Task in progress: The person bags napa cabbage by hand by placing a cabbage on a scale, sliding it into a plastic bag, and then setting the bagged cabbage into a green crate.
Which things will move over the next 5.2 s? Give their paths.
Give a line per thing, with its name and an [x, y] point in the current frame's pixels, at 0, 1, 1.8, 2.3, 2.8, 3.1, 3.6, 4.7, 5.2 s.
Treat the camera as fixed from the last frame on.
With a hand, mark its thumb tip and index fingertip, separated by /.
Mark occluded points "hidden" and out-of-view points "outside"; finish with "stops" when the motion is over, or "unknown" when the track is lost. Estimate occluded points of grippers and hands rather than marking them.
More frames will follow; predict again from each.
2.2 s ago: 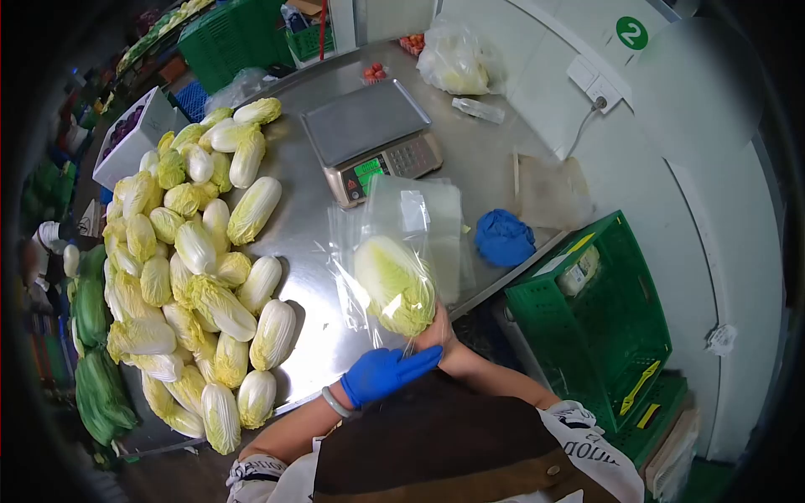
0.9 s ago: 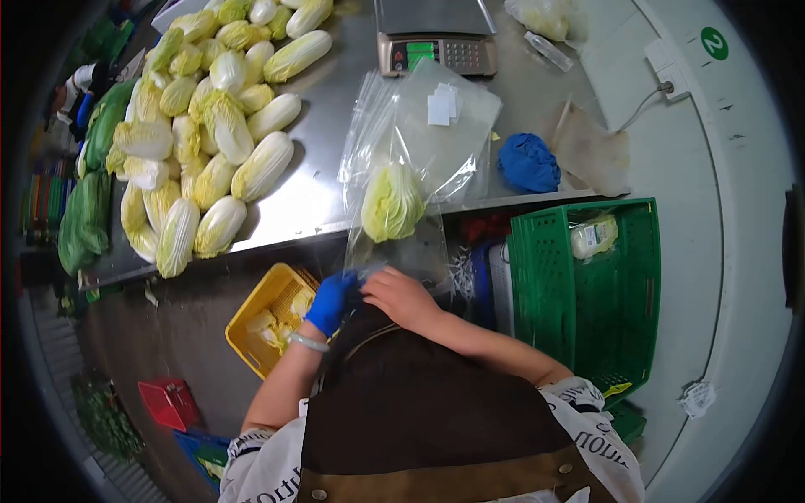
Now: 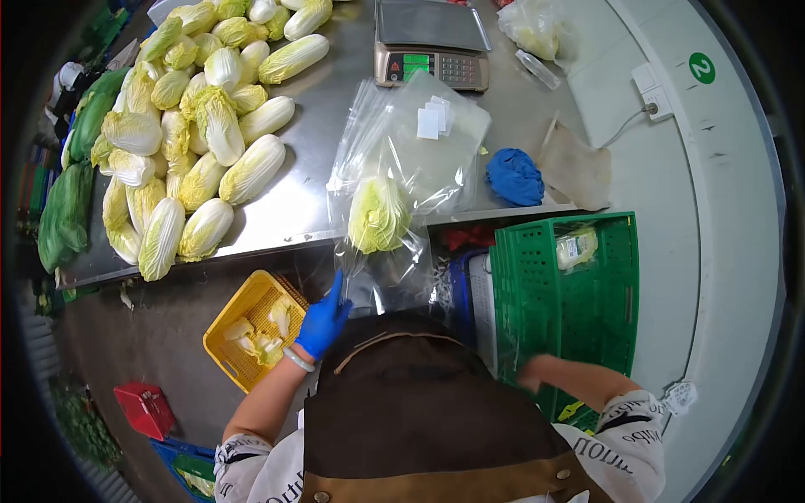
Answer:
napa cabbage: [379, 214] [378, 220] [494, 174] [594, 307] [574, 276] [582, 269] stops
clear plastic bag: [381, 239] [386, 218] [501, 177] [595, 308] [572, 279] [582, 274] stops
napa cabbage: [293, 59] [293, 59] [293, 59] [293, 59] [293, 59] [293, 59] [293, 59] [317, 53] [322, 84]
clear plastic bag: hidden hidden hidden hidden hidden [422, 149] [373, 118] [319, 105] [314, 124]
left hand: [345, 308]/[339, 275] [347, 230]/[356, 232] [510, 169]/[502, 151] [572, 253]/[568, 262] [557, 200]/[558, 196] [426, 182]/[426, 175] [331, 117]/[331, 114] [318, 125]/[318, 120] [337, 144]/[344, 133]
right hand: [512, 369]/[509, 365] [424, 210]/[425, 215] [562, 198]/[540, 190] [599, 304]/[606, 315] [586, 287]/[583, 290] [565, 206]/[568, 199] [382, 152]/[381, 164] [308, 67]/[324, 37] [349, 69]/[338, 63]

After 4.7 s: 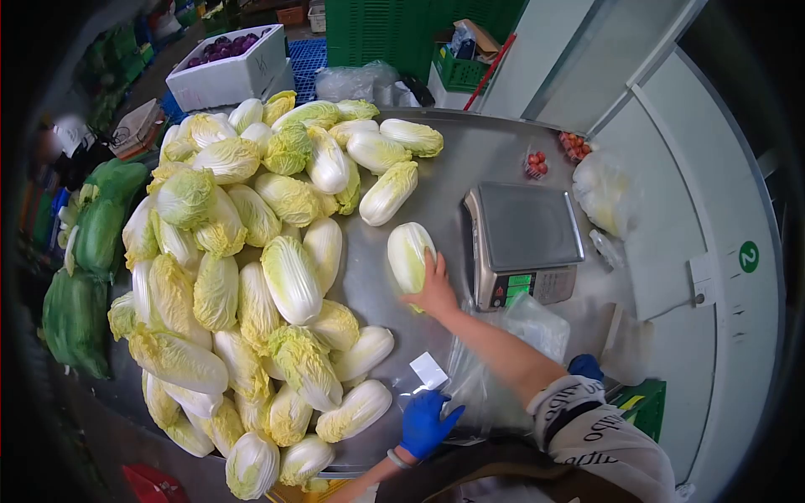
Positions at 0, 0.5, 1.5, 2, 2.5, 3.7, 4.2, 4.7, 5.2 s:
napa cabbage: [411, 262] [466, 380] [516, 437] [496, 439] [486, 442] [498, 448] stops
clear plastic bag: [447, 377] [427, 379] [503, 397] [494, 428] [493, 435] [488, 450] stops
left hand: [453, 409]/[450, 400] [459, 407]/[464, 393] [502, 462]/[541, 440] [524, 493]/[554, 481] [508, 499]/[529, 484] outside/[458, 496] outside/[466, 502] outside/[467, 502] [460, 501]/[465, 497]
right hand: [409, 293]/[426, 251] [515, 397]/[482, 354] [536, 453]/[537, 429] [517, 455]/[514, 437] [506, 457]/[505, 435] [500, 497]/[493, 492] outside outside outside

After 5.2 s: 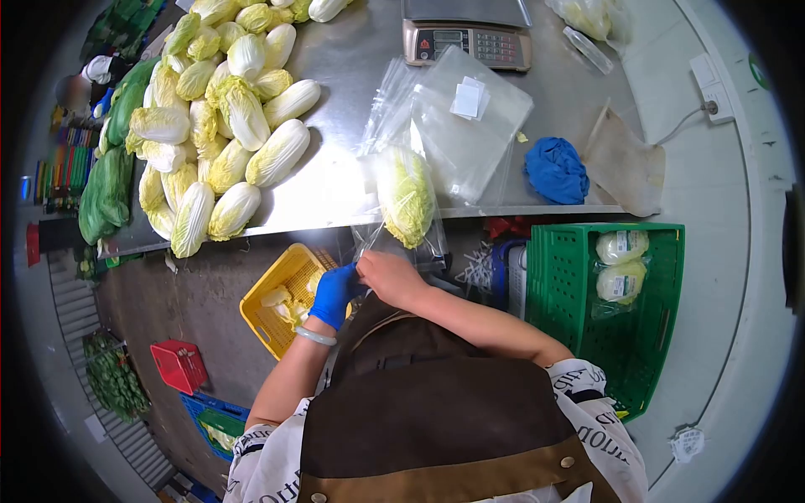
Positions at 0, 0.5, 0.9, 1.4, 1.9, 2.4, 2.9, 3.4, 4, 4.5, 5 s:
napa cabbage: [405, 195] [405, 195] [405, 195] [399, 158] [418, 197] [409, 169] [586, 188] [634, 339] [632, 307] [635, 290] hidden
clear plastic bag: [400, 205] [403, 209] [402, 198] [391, 147] [415, 192] [407, 165] [598, 185] [636, 332] [632, 309] [635, 293] hidden
clear plastic bag: hidden hidden hidden hidden hidden hidden hidden hidden [447, 137] [424, 116] [379, 119]
left hand: [354, 269]/[364, 267] [334, 262]/[338, 238] [366, 254]/[384, 239] [311, 113]/[344, 125] [368, 184]/[383, 189] [388, 162]/[399, 147] [567, 189]/[566, 158] [625, 234]/[631, 218] [437, 175]/[440, 163] [392, 131]/[394, 130] [382, 139]/[392, 129]
right hand: [364, 285]/[367, 274] [492, 310]/[487, 299] [436, 254]/[435, 244] [470, 114]/[470, 125] [448, 194]/[460, 192] [409, 184]/[417, 145] [638, 194]/[624, 178] [649, 344]/[641, 339] [649, 299]/[661, 298] [432, 152]/[432, 167] [280, 53]/[303, 38]

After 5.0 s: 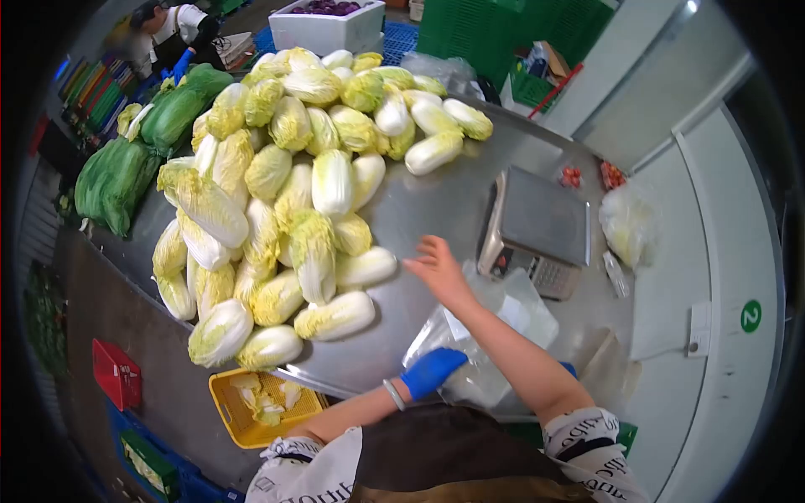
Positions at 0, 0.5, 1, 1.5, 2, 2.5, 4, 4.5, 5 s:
napa cabbage: [332, 182] [348, 176] [549, 212] [555, 211] [542, 212] [548, 218] stops
clear plastic bag: [455, 346] [448, 318] [481, 293] [442, 251] [451, 275] stops
left hand: [454, 368]/[464, 360] [442, 344]/[449, 337] [442, 303]/[460, 291] [434, 300]/[453, 284] [460, 334]/[473, 319] [445, 334]/[457, 321] [446, 326]/[459, 313] stops
right hand: [406, 262]/[424, 240] [347, 188]/[370, 174] [550, 222]/[572, 220] [597, 213]/[586, 193] [553, 229]/[551, 202] [606, 247]/[619, 232] [568, 242]/[575, 199] [570, 242]/[580, 196] [559, 247]/[567, 199]

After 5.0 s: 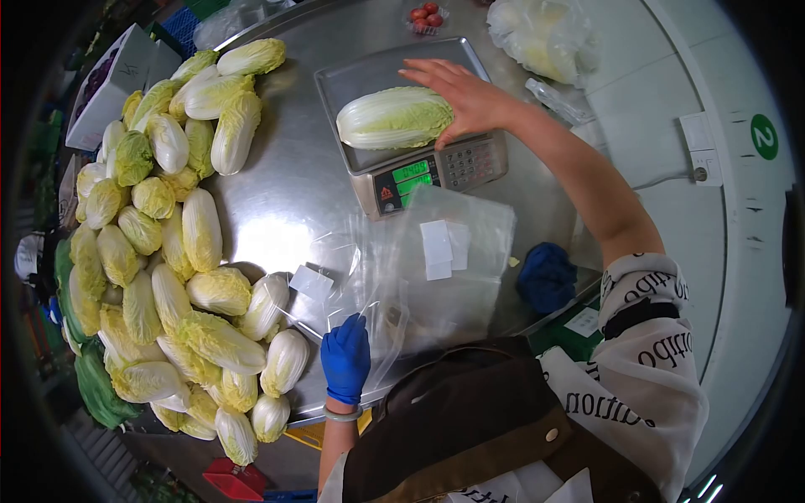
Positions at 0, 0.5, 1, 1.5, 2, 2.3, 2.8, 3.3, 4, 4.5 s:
napa cabbage: [394, 118] [391, 119] [391, 123] [420, 355] [418, 367] [425, 370] [432, 388] [447, 379] [434, 394] [434, 394]
clear plastic bag: [327, 284] [327, 284] [326, 280] [348, 299] [388, 343] [405, 338] [435, 377] [453, 394] [437, 400] [438, 410]
left hand: [362, 335]/[365, 319] [364, 338]/[369, 322] [370, 331]/[367, 320] [372, 364]/[375, 336] [413, 406]/[444, 387] [419, 426]/[454, 417] [458, 448]/[479, 445] [456, 456]/[473, 449] [437, 435]/[429, 422] [426, 456]/[411, 449]
right hand: [441, 144]/[403, 73] [437, 145]/[397, 79] [422, 145]/[397, 96] [437, 369]/[435, 321] [435, 385]/[446, 343] [450, 383]/[433, 371] [461, 394]/[440, 381] [470, 378]/[442, 374] [451, 449]/[452, 444] [545, 409]/[539, 406]

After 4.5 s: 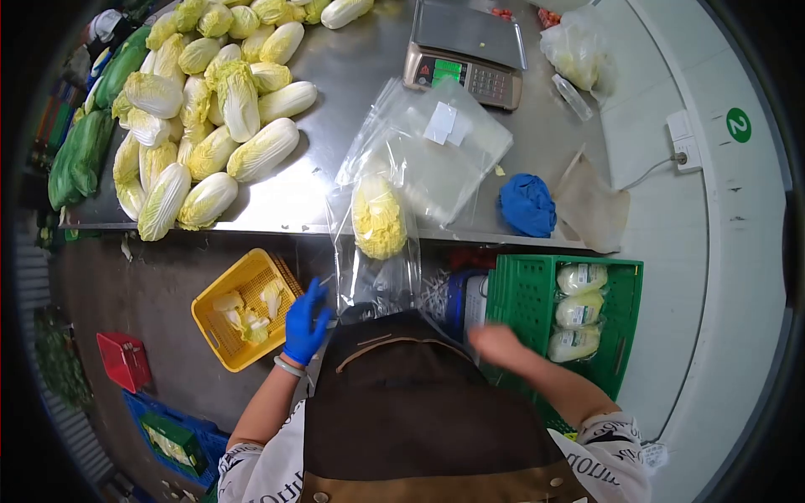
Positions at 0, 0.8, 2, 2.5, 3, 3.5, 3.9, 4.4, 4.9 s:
napa cabbage: [379, 216] [379, 216] [378, 219] [377, 192] [567, 253] [569, 375] [578, 362] hidden hidden
clear plastic bag: [376, 239] [388, 230] [375, 216] [371, 190] [567, 247] [569, 377] [577, 365] hidden hidden
clear plastic bag: hidden hidden hidden hidden hidden hidden [429, 155] [381, 135] [357, 133]
left hand: [328, 309]/[319, 277] [340, 281]/[356, 267] [343, 231]/[349, 234] [345, 191]/[347, 172] [545, 259]/[550, 224] [444, 206]/[448, 200] [423, 179]/[422, 175] [340, 128]/[339, 124] [364, 151]/[372, 142]
right hand: [488, 347]/[482, 341] [445, 294]/[428, 303] [416, 216]/[414, 232] [385, 214]/[389, 177] [577, 286]/[579, 264] [577, 386]/[570, 380] [598, 349]/[602, 346] [397, 174]/[398, 172] [225, 74]/[252, 47]

